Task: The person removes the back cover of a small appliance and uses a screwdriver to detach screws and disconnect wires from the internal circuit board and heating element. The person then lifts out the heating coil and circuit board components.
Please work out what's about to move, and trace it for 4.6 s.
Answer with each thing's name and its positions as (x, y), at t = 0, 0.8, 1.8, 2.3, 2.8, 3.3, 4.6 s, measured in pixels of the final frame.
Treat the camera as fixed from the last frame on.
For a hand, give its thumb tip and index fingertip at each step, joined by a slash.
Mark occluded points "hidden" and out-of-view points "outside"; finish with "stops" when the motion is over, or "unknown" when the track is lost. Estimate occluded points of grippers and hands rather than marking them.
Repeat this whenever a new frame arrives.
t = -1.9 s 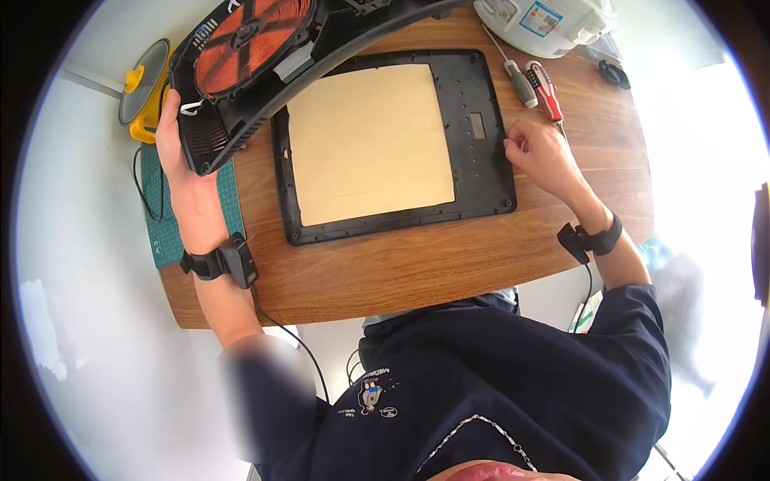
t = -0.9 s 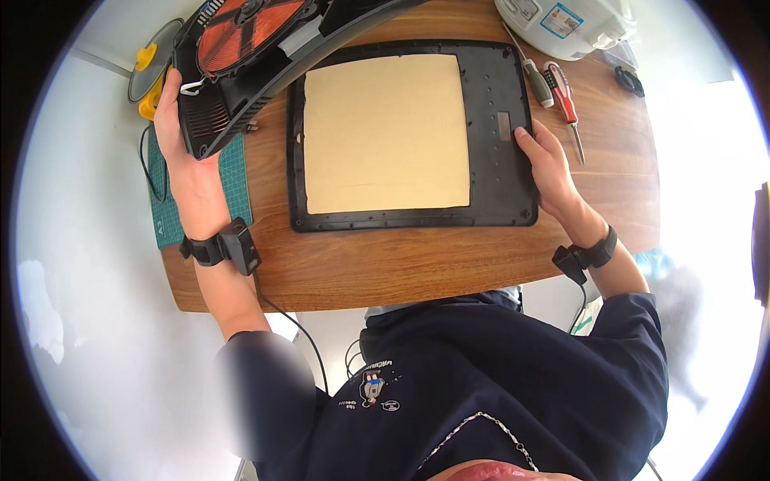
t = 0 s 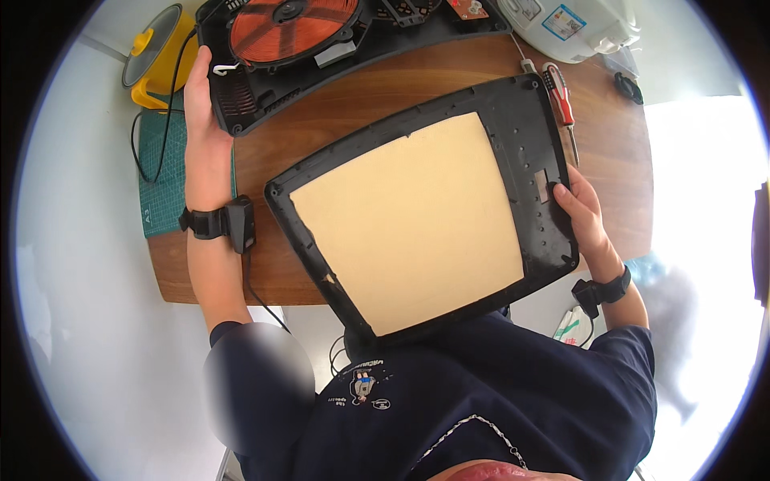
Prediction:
black induction cooker base with copper coil: (343, 30) (347, 50) (447, 63) stops
black cooker cover with beige panel: (431, 219) (399, 199) (394, 157) (382, 165) (378, 174) (350, 174) (187, 231)
left hand: (207, 54)/(233, 42) (248, 84)/(275, 88) (249, 105)/(257, 112) (229, 186)/(221, 156) (247, 175)/(247, 169) (245, 215)/(252, 215) (149, 272)/(151, 269)
right hand: (555, 183)/(539, 165) (537, 162)/(519, 144) (516, 144)/(500, 129) (506, 165)/(488, 152) (495, 159)/(473, 151) (495, 133)/(465, 120) (170, 237)/(167, 226)

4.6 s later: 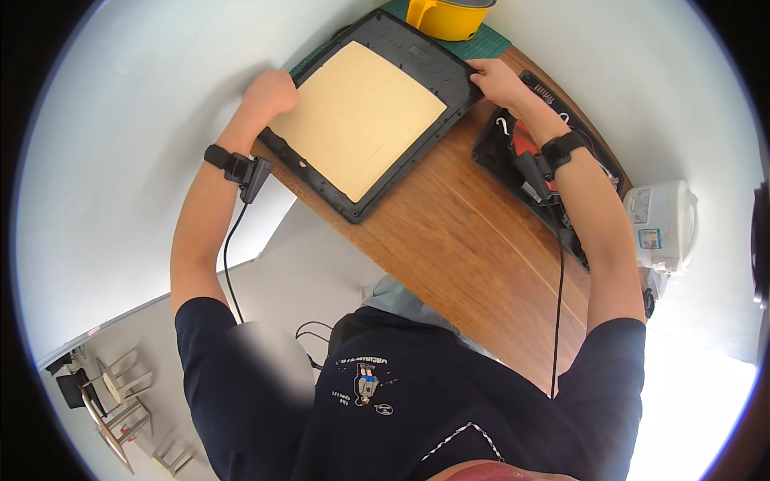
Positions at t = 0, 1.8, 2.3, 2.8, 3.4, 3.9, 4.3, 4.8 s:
black induction cooker base with copper coil: (535, 162) (535, 162) (634, 183) (632, 165) (630, 160) (647, 165) (615, 163) (613, 170)
black cooker cover with beige panel: (371, 114) (420, 72) stops
stars-and-stripes screwdriver: (703, 199) (703, 199) (645, 257) (661, 244) (673, 208) (675, 206) (668, 200) (656, 205)
left hand: (282, 92)/(280, 95) (649, 184)/(650, 170) (639, 236)/(641, 228) (640, 216)/(642, 214) (646, 219)/(649, 213) (650, 117)/(644, 113) (605, 93)/(588, 92) (604, 102)/(595, 109)
right hand: (469, 75)/(461, 66) (663, 260)/(664, 261) (656, 253)/(662, 249) (678, 228)/(687, 217) (697, 189)/(711, 182) (701, 194)/(714, 186) (699, 187)/(710, 177) (693, 201)/(703, 185)

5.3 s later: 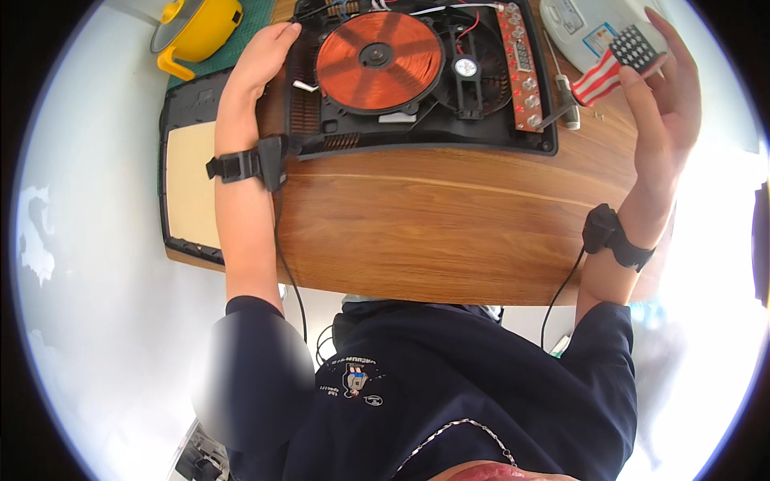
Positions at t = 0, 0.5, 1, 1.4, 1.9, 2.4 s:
stars-and-stripes screwdriver: (600, 77) (579, 116) (587, 100) (580, 79) (585, 76) (594, 64)
left hand: (307, 22)/(311, 36) (294, 40)/(309, 40) (297, 43)/(316, 37) (285, 42)/(307, 32) (289, 38)/(315, 32) (297, 35)/(320, 26)
right hand: (632, 73)/(650, 23) (606, 106)/(628, 48) (610, 89)/(630, 32) (606, 73)/(625, 16) (613, 66)/(632, 17) (613, 73)/(644, 10)

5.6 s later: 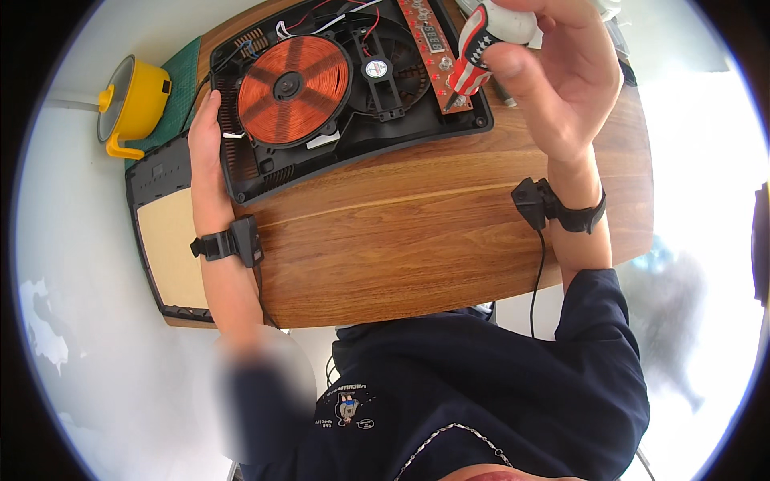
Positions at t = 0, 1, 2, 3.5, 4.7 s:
stars-and-stripes screwdriver: (473, 63) (465, 58) (472, 64) (454, 63) (453, 67)
right hand: (490, 57)/outside (477, 47)/outside (489, 41)/outside (472, 30)/outside (472, 32)/outside

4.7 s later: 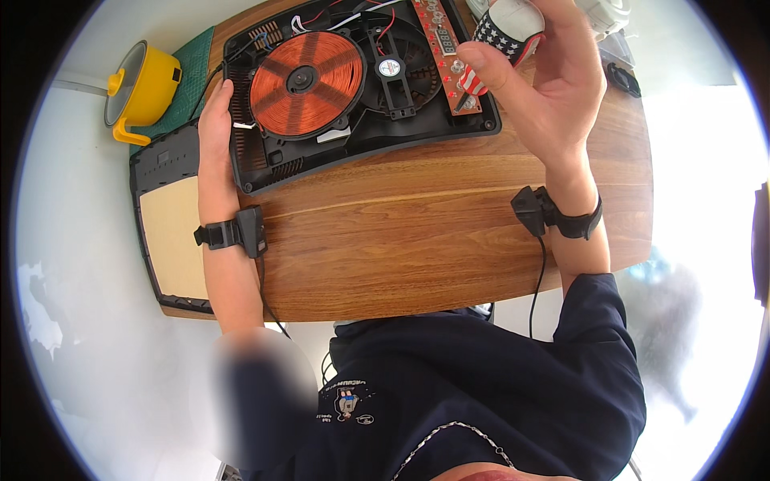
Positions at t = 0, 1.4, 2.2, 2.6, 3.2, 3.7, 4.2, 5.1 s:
stars-and-stripes screwdriver: (486, 63) (491, 66) (491, 72) (492, 69) (486, 67) (573, 93) (500, 125) (503, 119)
right hand: (505, 34)/outside (541, 39)/outside (508, 58)/outside (518, 52)/outside (511, 48)/outside (520, 81)/(521, 38) (446, 120)/(451, 114) (453, 113)/(452, 112)

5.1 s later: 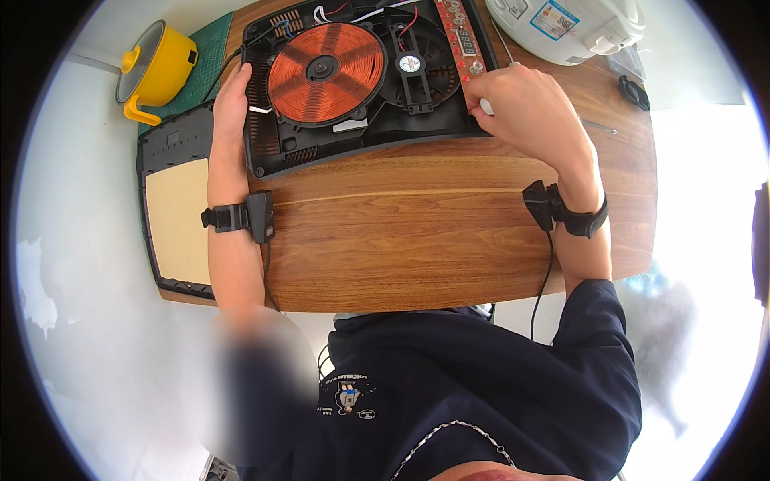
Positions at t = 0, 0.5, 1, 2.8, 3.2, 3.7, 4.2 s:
black induction cooker base with copper coil: (371, 70) (380, 69) (389, 66) (375, 64) (378, 46) (388, 32) (392, 32)
stars-and-stripes screwdriver: (529, 113) (563, 70) (613, 96) (625, 41) outside outside outside
left hand: (244, 64)/(260, 54) (253, 60)/(270, 51) (261, 49)/(276, 42) (252, 65)/(264, 49) (260, 49)/(272, 31) (279, 26)/(287, 12) (284, 20)/(290, 6)
right hand: (482, 104)/(481, 103) (532, 71)/(530, 66) (585, 82)/(585, 79) unknown

